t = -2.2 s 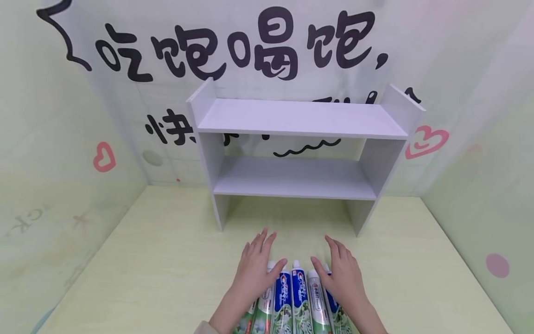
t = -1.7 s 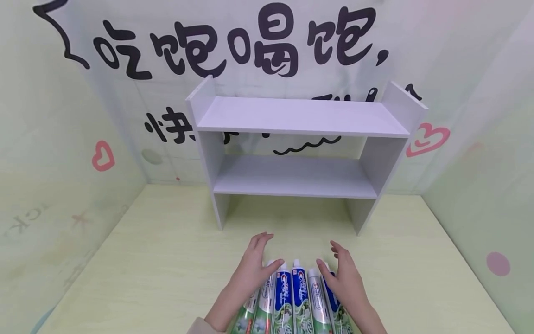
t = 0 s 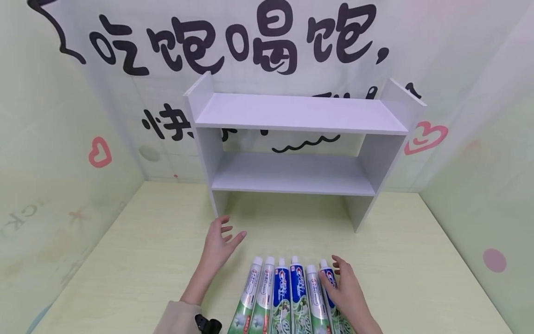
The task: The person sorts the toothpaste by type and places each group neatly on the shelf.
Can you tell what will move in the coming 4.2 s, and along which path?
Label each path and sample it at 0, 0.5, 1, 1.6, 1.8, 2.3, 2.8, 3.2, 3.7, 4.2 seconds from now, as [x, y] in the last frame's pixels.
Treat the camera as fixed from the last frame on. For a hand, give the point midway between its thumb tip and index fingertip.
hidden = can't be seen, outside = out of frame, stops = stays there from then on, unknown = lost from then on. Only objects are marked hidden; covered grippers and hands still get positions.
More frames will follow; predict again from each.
left hand: [228, 224] [215, 219] [208, 214] [211, 203] stops
right hand: [316, 263] [317, 268] [316, 274] [318, 277] [319, 279] [319, 288] stops

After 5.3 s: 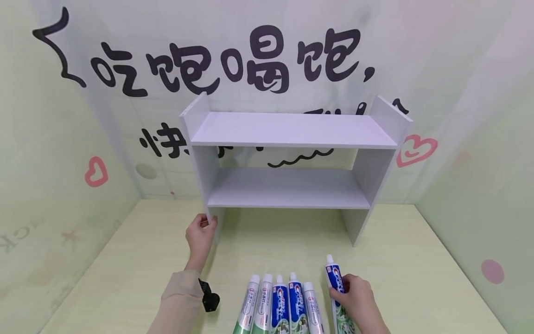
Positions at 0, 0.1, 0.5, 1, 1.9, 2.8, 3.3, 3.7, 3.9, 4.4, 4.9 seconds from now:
blue and green Crest toothpaste tube: [339, 300] [339, 298] [339, 293] [341, 286] [342, 255] [339, 229] [337, 211] [334, 203] [334, 202] [332, 195] [331, 193]
right hand: [324, 286] [324, 285] [323, 280] [325, 270] [327, 239] [325, 214] [323, 198] [321, 190] [321, 189] [321, 184] [319, 182]

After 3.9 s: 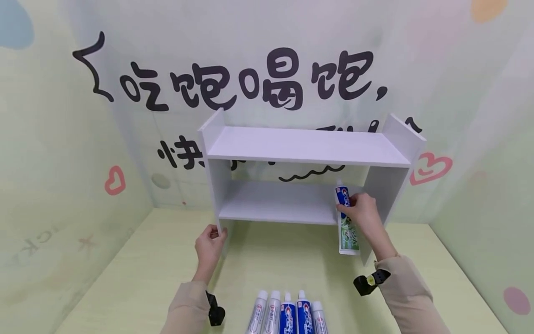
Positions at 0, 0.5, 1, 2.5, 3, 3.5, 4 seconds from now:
right hand: [333, 205] [332, 199] [330, 198] [337, 210] [336, 232] [337, 266] [328, 276]

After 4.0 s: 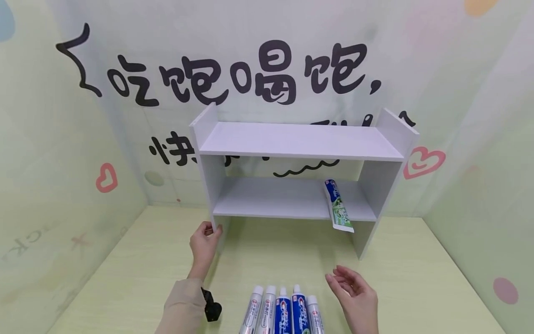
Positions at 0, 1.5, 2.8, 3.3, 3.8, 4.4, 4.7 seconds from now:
silver and green toothpaste tube: [315, 319] [315, 319] hidden [319, 316] [327, 309] [331, 301] [332, 298]
right hand: [322, 270] [307, 306] unknown

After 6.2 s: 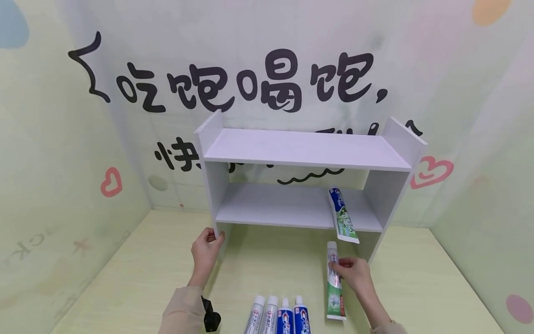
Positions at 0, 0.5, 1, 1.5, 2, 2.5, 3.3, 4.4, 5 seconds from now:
silver and green toothpaste tube: [335, 281] [332, 274] [331, 267] [330, 263] stops
right hand: [324, 263] [322, 257] [322, 251] [322, 246] [321, 242] [319, 245] [322, 250] [320, 259] [311, 272]

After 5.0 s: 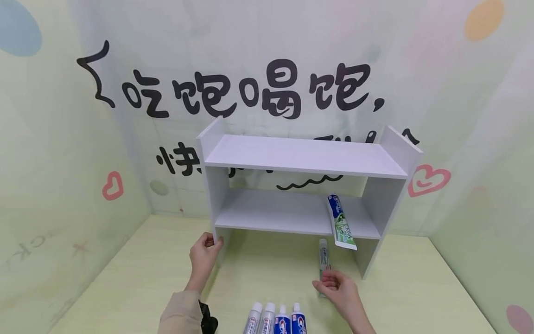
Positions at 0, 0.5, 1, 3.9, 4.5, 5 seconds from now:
blue and green Crest toothpaste tube: [299, 328] [299, 328] [299, 328] [303, 326] [301, 318] [303, 310]
right hand: [308, 277] [302, 291] [295, 308] [293, 324] [290, 311] [291, 302]

